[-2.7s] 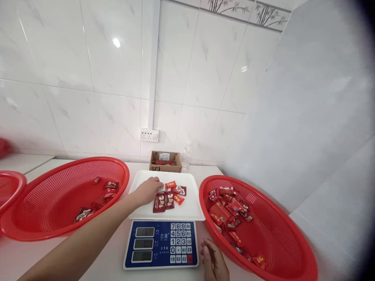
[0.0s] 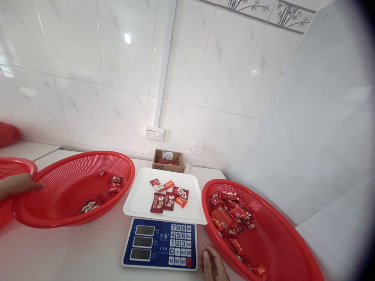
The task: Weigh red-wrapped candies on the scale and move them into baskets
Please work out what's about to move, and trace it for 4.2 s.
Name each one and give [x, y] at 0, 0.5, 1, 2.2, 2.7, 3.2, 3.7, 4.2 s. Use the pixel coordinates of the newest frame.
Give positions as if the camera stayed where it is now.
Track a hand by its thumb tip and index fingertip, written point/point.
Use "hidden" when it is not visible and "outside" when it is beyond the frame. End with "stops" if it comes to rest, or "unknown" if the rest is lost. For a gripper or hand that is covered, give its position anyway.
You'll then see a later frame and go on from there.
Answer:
red plastic basket: hidden hidden [11, 230] [3, 209] stops
red and white candy: [156, 184] [156, 184] [156, 184] [158, 188] [145, 181] [131, 174] stops
dark red candy: [158, 203] [158, 203] [158, 203] [158, 203] [158, 203] [158, 203] [141, 184] [128, 168]

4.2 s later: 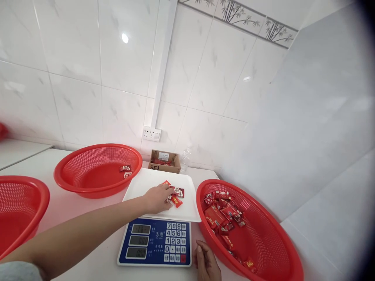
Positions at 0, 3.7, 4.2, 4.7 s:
left hand: [172, 206]/[176, 195] [122, 197]/[125, 196] stops

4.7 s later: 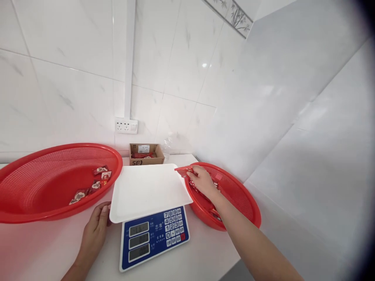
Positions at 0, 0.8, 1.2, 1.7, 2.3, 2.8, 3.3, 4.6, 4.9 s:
large orange-red candy packet: [184, 171] [152, 181] stops
dark red candy: hidden hidden hidden hidden hidden hidden hidden [195, 171] [163, 193]
right hand: [189, 171]/[187, 174] [177, 173]/[176, 166] [207, 197]/[206, 191] [203, 186]/[203, 181] [196, 182]/[196, 178] [205, 182]/[205, 180] unknown

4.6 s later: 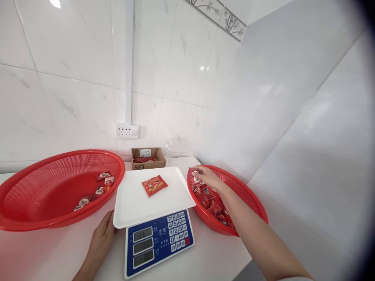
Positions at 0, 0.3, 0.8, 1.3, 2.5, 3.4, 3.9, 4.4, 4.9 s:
dark red candy: [196, 173] [165, 196] [154, 203] stops
dark red candy: hidden [174, 196] [168, 200] [172, 193] [162, 197] [167, 198] stops
right hand: [192, 173]/[189, 170] [169, 191]/[166, 181] [164, 195]/[160, 188] [175, 191]/[174, 187] [163, 201]/[158, 197] [205, 212]/[195, 201] unknown

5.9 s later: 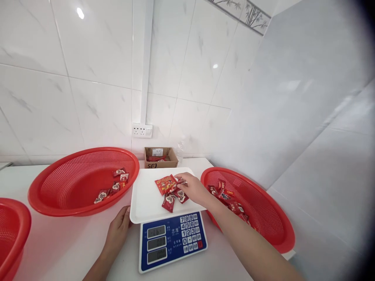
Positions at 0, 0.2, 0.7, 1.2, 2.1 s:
right hand: [179, 185]/[173, 178] [177, 190]/[170, 189] [178, 180]/[171, 178] [183, 185]/[176, 179] [178, 215]/[173, 213]

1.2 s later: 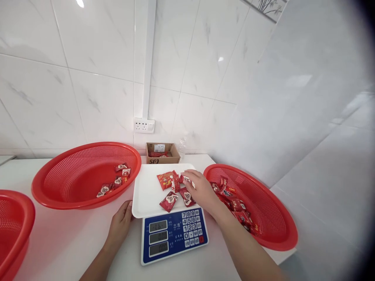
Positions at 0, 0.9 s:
right hand: [185, 181]/[178, 175] [180, 211]/[174, 209]

